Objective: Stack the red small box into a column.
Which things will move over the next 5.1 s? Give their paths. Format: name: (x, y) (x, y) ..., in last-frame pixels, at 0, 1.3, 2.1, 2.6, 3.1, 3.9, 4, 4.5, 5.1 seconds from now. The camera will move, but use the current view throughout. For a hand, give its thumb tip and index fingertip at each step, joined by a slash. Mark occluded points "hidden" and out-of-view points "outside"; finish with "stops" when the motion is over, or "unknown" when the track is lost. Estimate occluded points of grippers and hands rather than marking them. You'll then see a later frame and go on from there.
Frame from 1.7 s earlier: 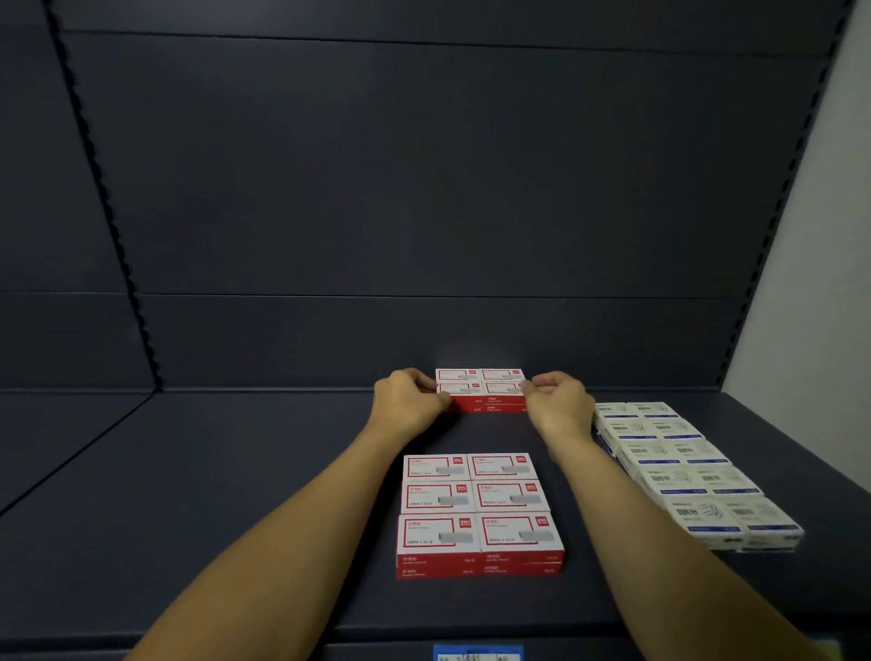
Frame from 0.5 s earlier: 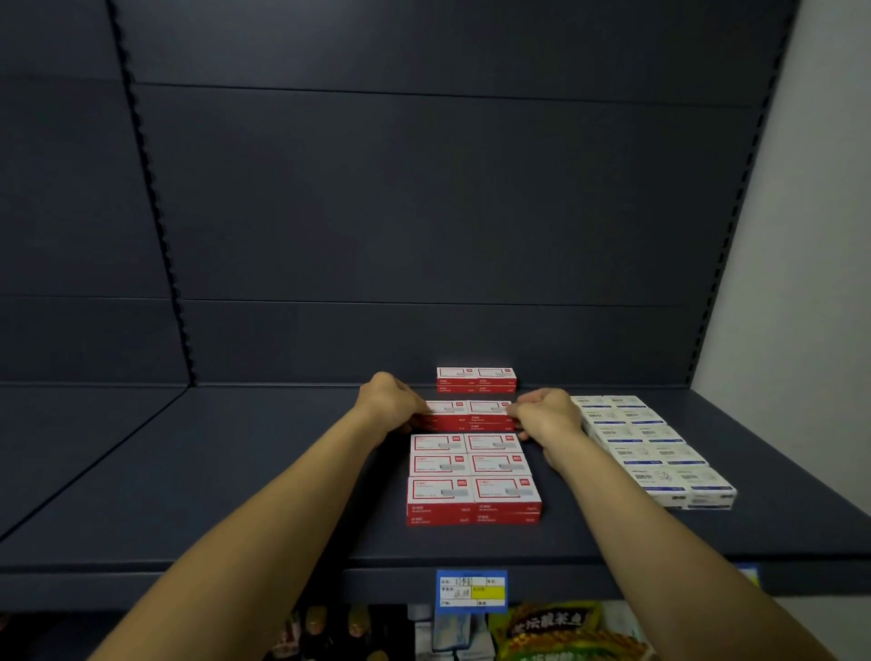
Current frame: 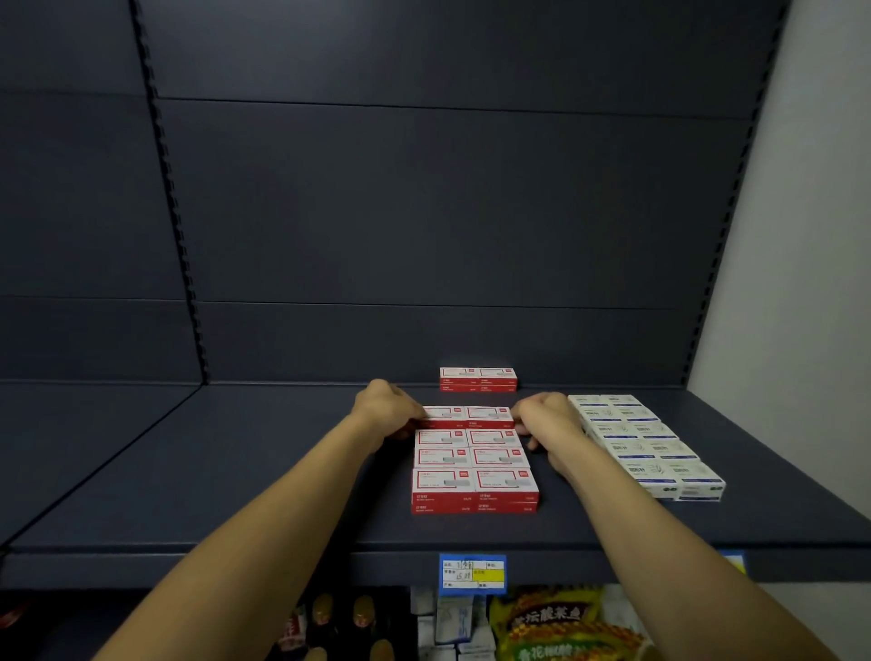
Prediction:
bunch of small red and white boxes: (478, 379) (478, 379) (478, 379) (478, 379) (478, 379) (475, 379) (473, 380) (466, 393) (461, 404)
left hand: (426, 412)/(419, 414) (428, 408)/(419, 423) (430, 391)/(427, 396) (405, 367)/(414, 377) (422, 360)/(431, 361) (429, 358)/(437, 371) (424, 358)/(434, 372) (400, 370)/(423, 386) (384, 385)/(408, 403)
right hand: (517, 413)/(511, 414) (512, 415)/(517, 414) (508, 392)/(508, 401) (537, 373)/(530, 387) (534, 357)/(527, 368) (515, 356)/(514, 371) (514, 357)/(514, 372) (508, 366)/(511, 382) (523, 376)/(517, 393)

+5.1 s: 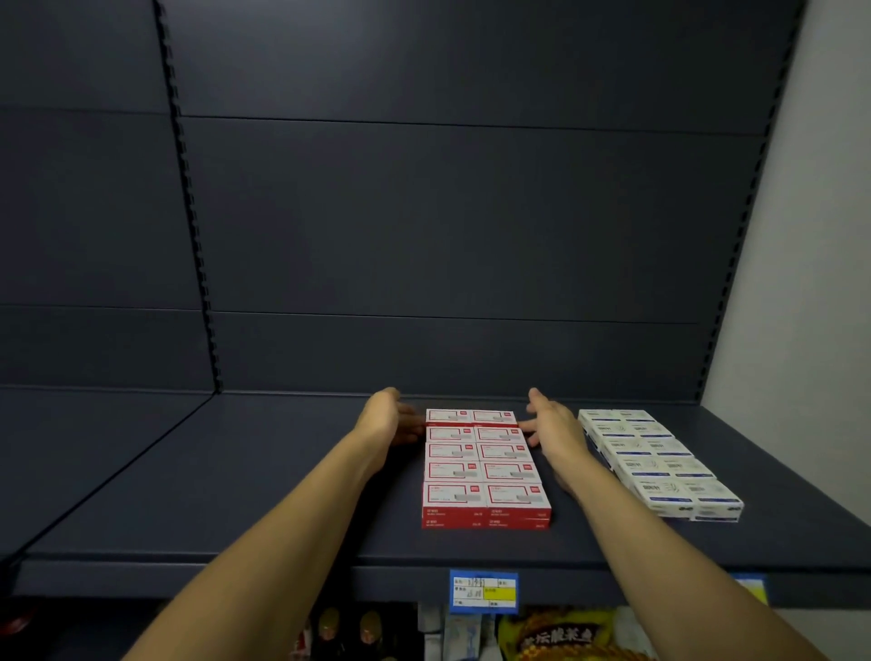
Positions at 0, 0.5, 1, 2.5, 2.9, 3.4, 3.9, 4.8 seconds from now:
left hand: (394, 397)/(418, 415) (400, 408)/(419, 422) (423, 410)/(429, 412) (444, 460)/(431, 436) (451, 532)/(438, 448) stops
right hand: (534, 390)/(528, 407) (532, 396)/(525, 414) (512, 412)/(510, 405) (531, 444)/(541, 434) (517, 514)/(533, 453) (517, 537)/(526, 456) stops

